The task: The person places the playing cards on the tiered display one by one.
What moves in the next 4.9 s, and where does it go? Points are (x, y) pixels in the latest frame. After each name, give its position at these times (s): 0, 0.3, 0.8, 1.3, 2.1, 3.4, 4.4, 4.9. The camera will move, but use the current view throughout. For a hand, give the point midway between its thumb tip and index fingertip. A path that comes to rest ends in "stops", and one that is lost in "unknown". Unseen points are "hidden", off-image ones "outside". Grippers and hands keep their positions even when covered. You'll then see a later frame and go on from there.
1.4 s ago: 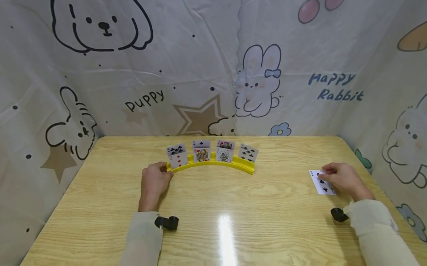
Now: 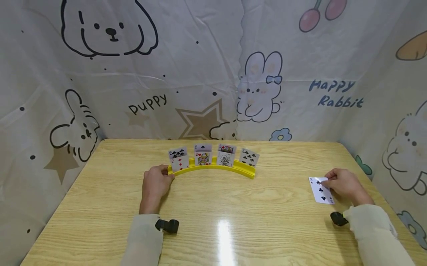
three of clubs playing card: (322, 191) (322, 190) (323, 190) (319, 186) (307, 181) (282, 173) (264, 169) (256, 165)
right hand: (320, 180) (322, 179) (323, 177) (320, 175) (310, 172) (288, 167) (271, 164) (264, 162)

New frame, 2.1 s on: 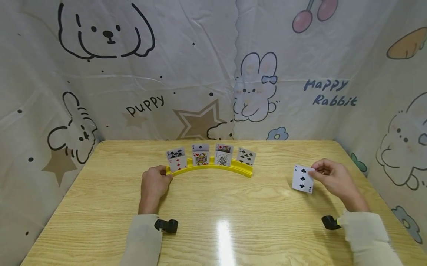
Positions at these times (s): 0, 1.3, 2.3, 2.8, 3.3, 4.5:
three of clubs playing card: (303, 179) (279, 171) (261, 168) (253, 164) (248, 164) (244, 164)
right hand: (306, 170) (285, 165) (268, 163) (261, 161) (255, 161) (250, 163)

